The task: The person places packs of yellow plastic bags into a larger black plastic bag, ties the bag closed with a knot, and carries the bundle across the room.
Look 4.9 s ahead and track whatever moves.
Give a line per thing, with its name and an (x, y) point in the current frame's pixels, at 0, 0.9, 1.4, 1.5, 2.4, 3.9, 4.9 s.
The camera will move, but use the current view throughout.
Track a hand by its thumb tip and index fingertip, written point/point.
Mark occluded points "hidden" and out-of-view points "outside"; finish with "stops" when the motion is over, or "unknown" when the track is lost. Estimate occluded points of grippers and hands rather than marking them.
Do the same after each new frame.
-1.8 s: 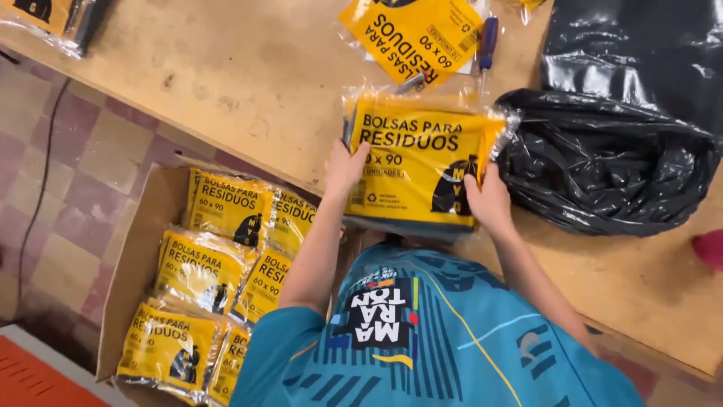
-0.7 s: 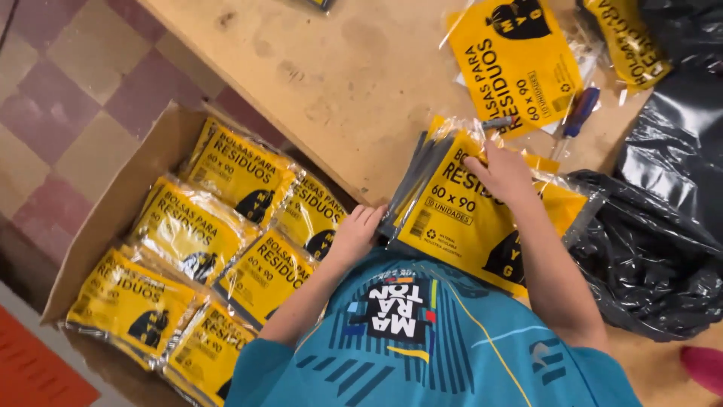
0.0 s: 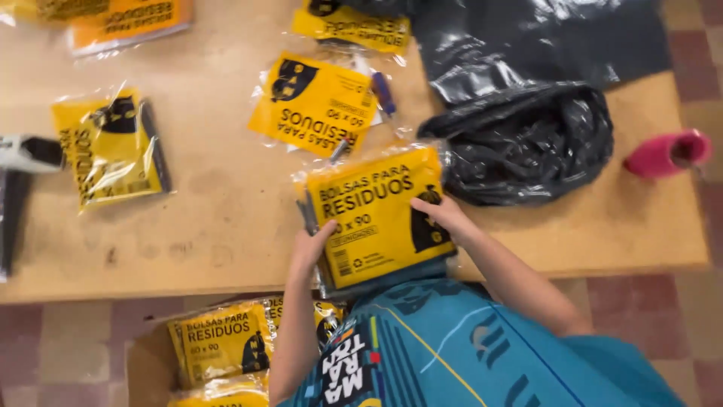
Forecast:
stack of yellow bag packs: (376, 217) (446, 220) (553, 136) (544, 136) (518, 210) (542, 196) (507, 224)
large black plastic bag: (522, 145) (522, 145) (522, 145) (522, 145) (439, 261) (461, 202) (422, 220)
left hand: (356, 216)/(331, 230) (391, 256)/(366, 250) (520, 123)/(488, 137) (521, 158)/(473, 151) (410, 226)/(414, 230) (492, 289)/(456, 281) (493, 308)/(488, 319)
right hand: (400, 199)/(418, 196) (470, 230)/(466, 195) (557, 142)/(569, 137) (552, 140)/(564, 136) (551, 212)/(582, 190) (558, 189)/(572, 181) (504, 230)/(511, 215)

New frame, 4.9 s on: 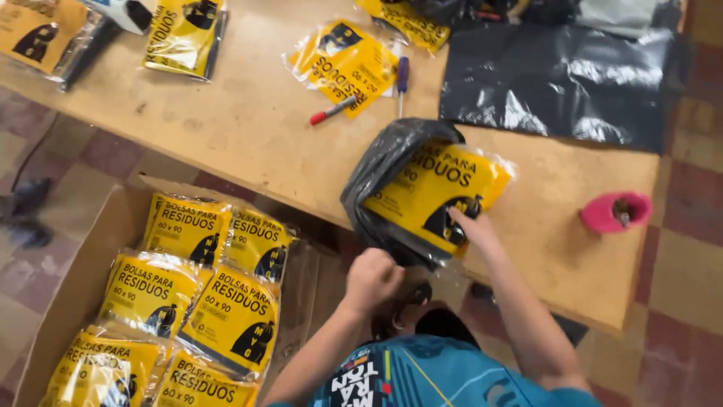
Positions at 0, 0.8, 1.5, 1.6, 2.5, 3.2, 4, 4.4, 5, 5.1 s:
stack of yellow bag packs: (438, 194) (424, 200) (428, 204) (428, 204) (428, 204) (423, 183) (459, 98) (446, 107) stops
large black plastic bag: (384, 187) (370, 204) (349, 211) (351, 211) (380, 203) (410, 183) (464, 126) stops
left hand: (400, 265)/(391, 273) (443, 283)/(442, 282) (436, 263)/(435, 257) (433, 261)/(433, 257) (445, 261)/(442, 254) (424, 264)/(414, 225) (372, 116)/(371, 118) (393, 130)/(402, 114) (374, 332)/(367, 327) (360, 342)/(355, 338)
right hand: (439, 208)/(457, 209) (426, 201)/(450, 202) (445, 253)/(431, 243) (445, 248)/(435, 244) (470, 144)/(473, 152) (492, 216)/(495, 212) (582, 128)/(591, 116) (558, 132)/(554, 105) (409, 271)/(388, 263) (398, 283)/(379, 277)

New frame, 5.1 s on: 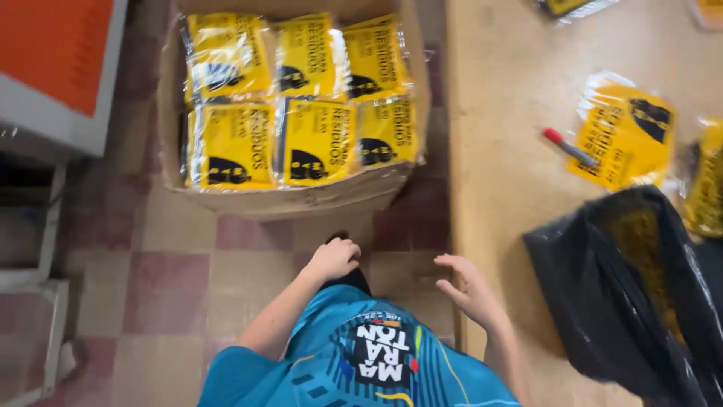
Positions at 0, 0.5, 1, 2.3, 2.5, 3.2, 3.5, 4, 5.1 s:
stack of yellow bag packs: (319, 141) (319, 141) (319, 141) (317, 144) (317, 142) (319, 135) (369, 118) (532, 166) (522, 160)
left hand: (357, 264)/(357, 258) (326, 141)/(324, 146) (328, 118)/(320, 108) (323, 130)/(313, 113) (322, 131)/(313, 110) (318, 143)/(322, 132) (325, 126)/(336, 106) (502, 147)/(503, 111) (499, 123)/(497, 111)
right hand: (439, 283)/(435, 262) (411, 226)/(410, 219) (406, 207)/(408, 203) (376, 175)/(383, 176) (375, 172)/(379, 172) (394, 192)/(395, 186) (413, 211)/(421, 201) (535, 214)/(520, 205) (510, 199)/(517, 215)

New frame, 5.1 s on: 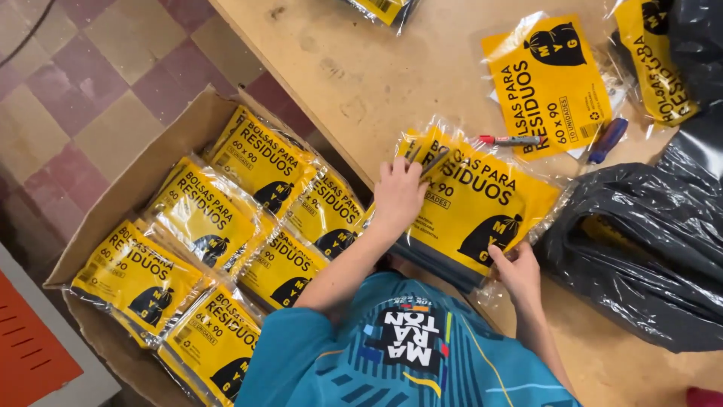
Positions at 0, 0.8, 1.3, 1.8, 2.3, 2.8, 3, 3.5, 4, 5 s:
stack of yellow bag packs: (474, 209) (460, 206) (512, 235) (479, 210) (479, 212) (479, 214) (479, 215) (483, 216) (492, 202) (492, 209)
left hand: (426, 185)/(415, 177) (437, 246)/(442, 235) (434, 220)/(432, 214) (428, 188)/(409, 170) (437, 216)/(432, 196) (420, 204)/(399, 181) (433, 212)/(420, 189) (421, 201)/(409, 174) (438, 192)/(415, 172) (320, 202)/(325, 205)
right hand: (490, 246)/(505, 248) (505, 255)/(533, 245) (572, 268)/(571, 250) (508, 251)/(522, 230) (507, 247)/(527, 233) (493, 248)/(515, 233) (494, 245)/(514, 229) (478, 253)/(503, 237) (488, 257)/(513, 252) (484, 255)/(516, 236)

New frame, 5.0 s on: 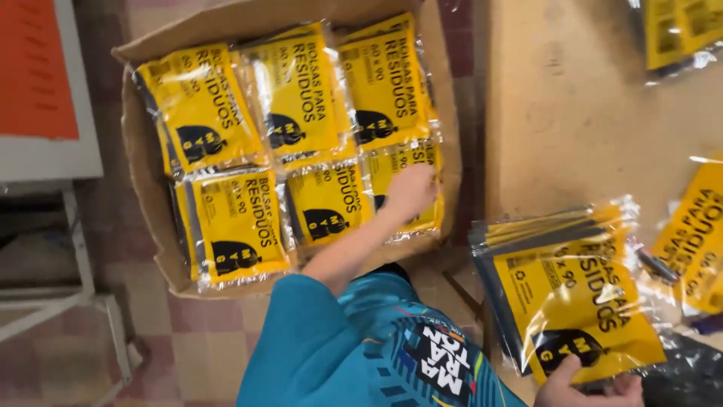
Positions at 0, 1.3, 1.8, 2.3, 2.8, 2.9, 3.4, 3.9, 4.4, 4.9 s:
small stack of yellow bag packs: (404, 187) (404, 187) (402, 192) (404, 191) (398, 204) (395, 208) (422, 289) (615, 316) (581, 283) (581, 283)
left hand: (433, 181)/(433, 187) (398, 146)/(409, 135) (397, 152)/(403, 143) (393, 151)/(402, 142) (391, 176)/(401, 169) (390, 179)/(397, 176) (403, 259)/(401, 236) (577, 254)/(585, 226) (368, 213)/(379, 203) (372, 217)/(378, 214)
right hand: (574, 359)/(634, 377) (456, 281)/(458, 260) (447, 265)/(448, 248) (449, 269)/(449, 254) (456, 267)/(455, 254) (455, 268)/(452, 256) (512, 288)/(561, 259) unknown

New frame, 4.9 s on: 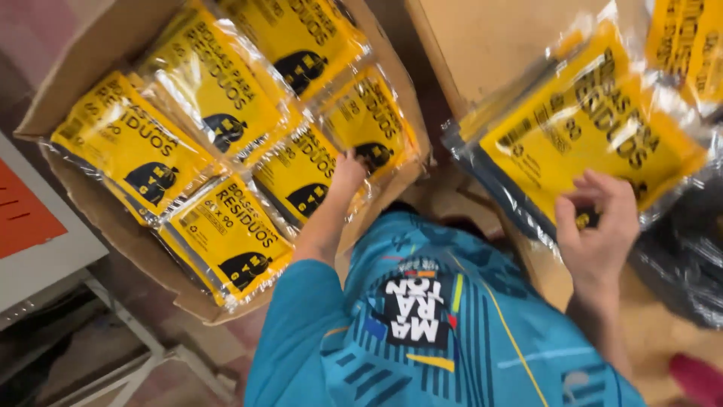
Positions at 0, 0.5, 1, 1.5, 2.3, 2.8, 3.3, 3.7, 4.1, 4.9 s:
large black plastic bag: (683, 254) (683, 254) (683, 254) (683, 254) (683, 254) outside (667, 204) (650, 196) stops
stack of yellow bag packs: (554, 147) (554, 147) (554, 147) (554, 147) (588, 155) (621, 177) (621, 177) (587, 161) (545, 161) (701, 286)
single yellow bag pack: (303, 175) (309, 174) (426, 155) (643, 159) hidden hidden hidden hidden hidden hidden
left hand: (359, 174)/(363, 168) (347, 172)/(348, 174) (488, 210)/(481, 212) (588, 122)/(572, 100) (594, 109)/(547, 86) (720, 239)/outside outside (485, 181)/(452, 160) (506, 183)/(507, 181) outside
right hand: (570, 197)/(588, 178) (522, 208)/(523, 196) (455, 207)/(464, 172) (674, 197)/(693, 186) (680, 233)/(611, 217) outside outside (675, 116)/(712, 77) (649, 135)/(609, 125) outside

